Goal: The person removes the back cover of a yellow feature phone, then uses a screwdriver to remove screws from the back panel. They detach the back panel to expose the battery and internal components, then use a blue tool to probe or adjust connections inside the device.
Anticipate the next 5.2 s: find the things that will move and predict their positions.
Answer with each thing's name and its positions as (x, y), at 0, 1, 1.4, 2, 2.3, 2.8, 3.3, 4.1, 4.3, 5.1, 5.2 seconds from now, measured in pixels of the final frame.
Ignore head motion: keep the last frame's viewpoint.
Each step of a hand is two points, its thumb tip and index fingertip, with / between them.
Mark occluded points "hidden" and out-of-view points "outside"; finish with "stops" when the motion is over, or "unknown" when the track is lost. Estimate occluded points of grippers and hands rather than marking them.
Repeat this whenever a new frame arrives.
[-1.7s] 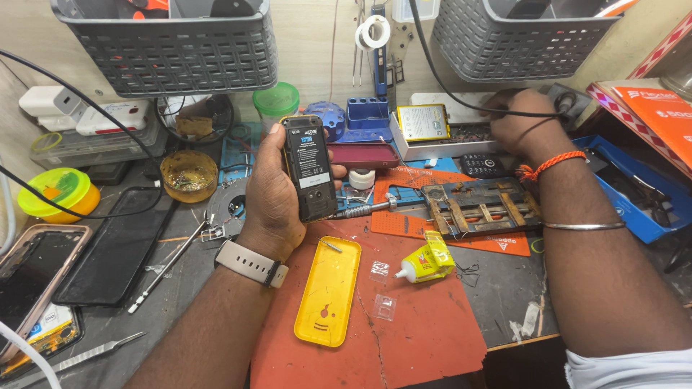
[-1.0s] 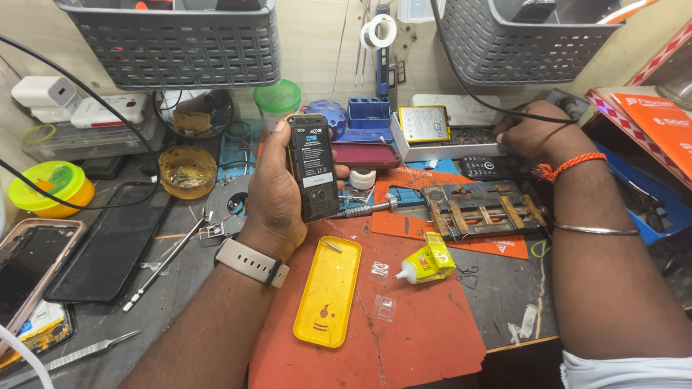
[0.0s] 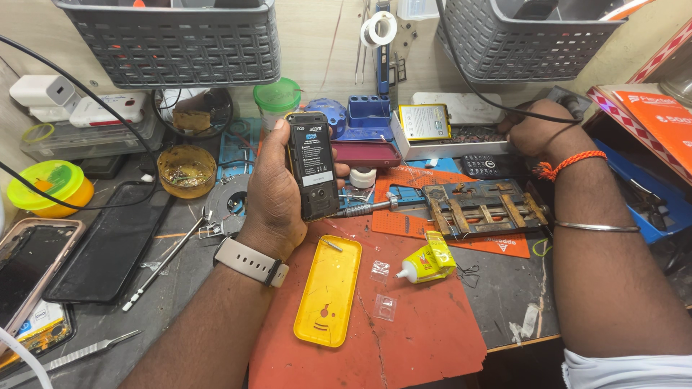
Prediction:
left hand: (278, 121)/(312, 111) (282, 120)/(320, 115) (281, 121)/(317, 111) (280, 119)/(315, 107) (280, 118)/(318, 106) (277, 117)/(314, 106) (274, 119)/(310, 107) (272, 123)/(309, 114) (267, 120)/(306, 110) (274, 126)/(323, 130) (274, 126)/(323, 129)
right hand: (520, 136)/(500, 131) (486, 130)/(499, 129) (490, 130)/(502, 127) (499, 114)/(506, 109) (490, 113)/(494, 107) (472, 125)/(476, 119) (490, 123)/(483, 114) (472, 117)/(477, 112) (456, 102)/(449, 112) (363, 162)/(358, 151) (362, 160)/(359, 145)

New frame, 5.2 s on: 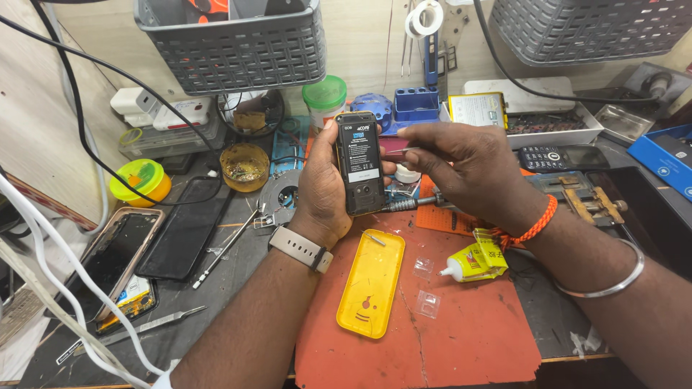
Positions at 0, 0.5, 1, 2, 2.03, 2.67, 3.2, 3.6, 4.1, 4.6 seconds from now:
black and yellow feature phone: (360, 163) (364, 164) (370, 162) (378, 174) (379, 173) (387, 174) (390, 176) (387, 174) stops
thin silver screw: (396, 151) (390, 155) (392, 149) (398, 131) (396, 133) (401, 127) (405, 130) (404, 134) hidden hidden
left hand: (327, 123)/(372, 125) (332, 122)/(375, 131) (341, 121)/(382, 139) (355, 131)/(398, 137) (355, 131)/(398, 137) (369, 133)/(407, 145) (376, 136)/(408, 153) (376, 135)/(409, 135) (370, 133)/(402, 128) (368, 133)/(404, 131)
right hand: (408, 155)/(406, 141) (401, 158)/(409, 150) (397, 155)/(423, 162) (408, 140)/(419, 129) (407, 141)/(419, 131) (406, 141)/(421, 142) (410, 142)/(423, 136) (412, 148)/(425, 146) (495, 135)/(495, 120) (592, 105)/(599, 106)

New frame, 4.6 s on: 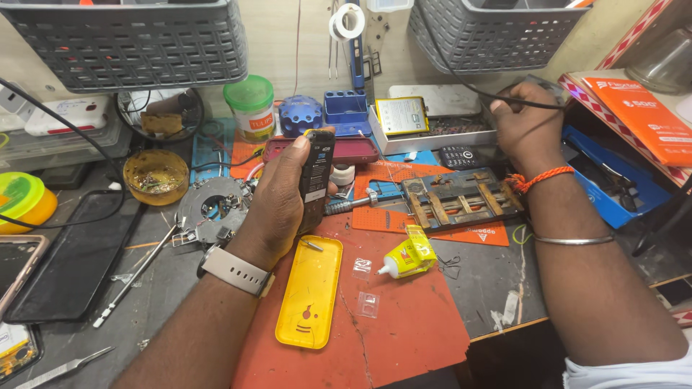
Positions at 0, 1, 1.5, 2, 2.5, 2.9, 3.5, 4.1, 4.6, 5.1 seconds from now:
left hand: (297, 140)/(334, 135) (305, 142)/(339, 137) (307, 142)/(340, 138) (308, 143)/(340, 143) (309, 144)/(340, 146) (308, 144)/(341, 143) (309, 144)/(340, 151) (311, 143)/(341, 157) (299, 134)/(337, 150) (285, 129)/(328, 136)
right hand: (496, 104)/(502, 105) (458, 114)/(464, 108) (461, 115)/(466, 109) (478, 106)/(478, 100) (467, 114)/(479, 111) (467, 120)/(481, 117) (473, 121)/(481, 109) (463, 113)/(463, 105) (436, 125)/(434, 125) (337, 121)/(345, 114)

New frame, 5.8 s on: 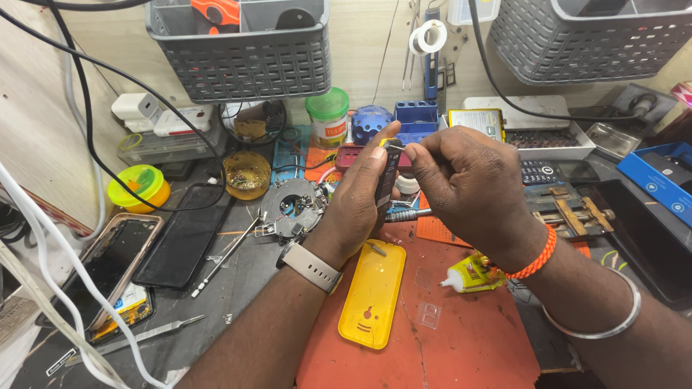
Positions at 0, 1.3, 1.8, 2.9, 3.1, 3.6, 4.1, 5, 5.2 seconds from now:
black and yellow feature phone: (387, 179) (384, 183) (398, 163) (395, 155) (400, 159) (405, 159) (372, 179) (367, 180) (364, 178)
blue pen-style screwdriver: (430, 63) (430, 63) (430, 63) (430, 63) (430, 63) (430, 63) (430, 63) (449, 75) (461, 78)
thin silver screw: (396, 147) (391, 146) hidden (410, 158) (415, 163) (418, 166) (403, 171) stops
left hand: (375, 150)/(398, 130) (376, 151)/(398, 135) (399, 173)/(401, 136) (392, 162)/(396, 138) (401, 167)/(400, 137) (405, 167)/(402, 137) (395, 166)/(394, 159) (389, 175)/(380, 153) (387, 173)/(378, 152)
right hand: (411, 150)/(420, 153) (401, 157)/(409, 149) (413, 174)/(420, 186) (419, 169)/(410, 151) (424, 167)/(422, 178) (423, 169)/(433, 168) (412, 178)/(412, 168) (434, 78)/(449, 79) (446, 83)/(469, 87)

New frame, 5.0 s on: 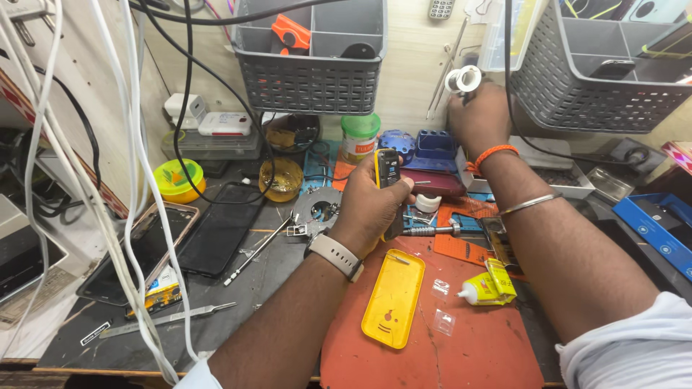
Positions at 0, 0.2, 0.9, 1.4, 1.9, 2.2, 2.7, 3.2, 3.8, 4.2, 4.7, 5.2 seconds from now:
black and yellow feature phone: (389, 186) (387, 184) (382, 182) (388, 181) (409, 198) (406, 196) (380, 167) (374, 177) (373, 168) (374, 170) (375, 166) (382, 178)
blue pen-style screwdriver: (468, 95) (479, 98) (535, 141) (484, 161) (476, 168) (504, 155) (499, 157) (479, 159) (482, 154) stops
thin silver screw: (422, 183) (419, 180) (414, 177) (422, 179) (445, 212) (441, 213) (416, 162) (407, 171) (408, 161) (407, 164) (409, 162) hidden
left hand: (410, 182)/(402, 162) (408, 180)/(400, 161) (403, 177)/(394, 158) (411, 178)/(406, 155) (434, 208)/(438, 179) (429, 206)/(432, 185) (403, 162)/(397, 145) (397, 172)/(392, 156) (397, 162)/(392, 147) (398, 164)/(393, 148) (397, 163)/(393, 145) (387, 140)/(397, 145)
right hand: (453, 97)/(467, 98) (465, 102)/(486, 106) (532, 134)/(526, 136) (487, 158)/(477, 160) (476, 156)/(468, 164) (507, 142)/(503, 149) (496, 147)/(492, 154) (489, 150)/(476, 152) (489, 149)/(475, 148) (488, 147)/(474, 148) (491, 142)/(473, 145) (487, 150)/(482, 145)

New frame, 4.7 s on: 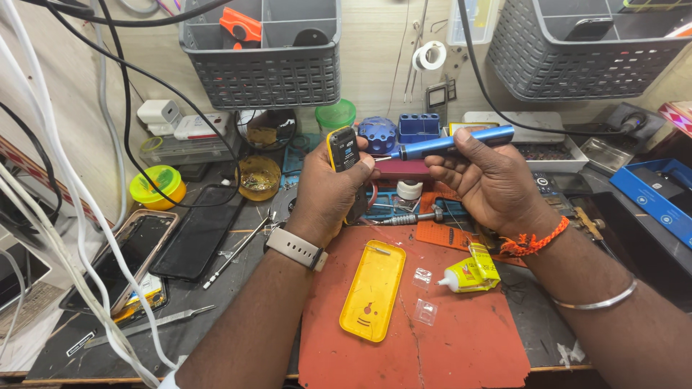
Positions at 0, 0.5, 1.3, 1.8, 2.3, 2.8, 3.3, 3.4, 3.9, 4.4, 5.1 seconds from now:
black and yellow feature phone: (347, 165) (355, 178) (362, 189) (357, 183) (355, 181) (358, 182) stops
blue pen-style screwdriver: (453, 143) (453, 144) (457, 153) (452, 155) (438, 151) (445, 150) (442, 155) (441, 148) (444, 148) (452, 147) (456, 141)
left hand: (369, 161)/(365, 142) (356, 138)/(369, 142) (338, 134)/(382, 158) (341, 133)/(372, 157) (334, 127)/(369, 152) (341, 127)/(372, 153) (340, 126)/(374, 151) stops
right hand: (464, 133)/(447, 137) (458, 142)/(455, 136) (465, 152)/(455, 140) (470, 149)/(448, 146) (459, 160)/(455, 144) (456, 156)/(462, 141) (450, 154)/(456, 146) (448, 161)/(458, 148) (464, 159)/(469, 137) (455, 163)/(475, 128) (465, 149)/(480, 122)

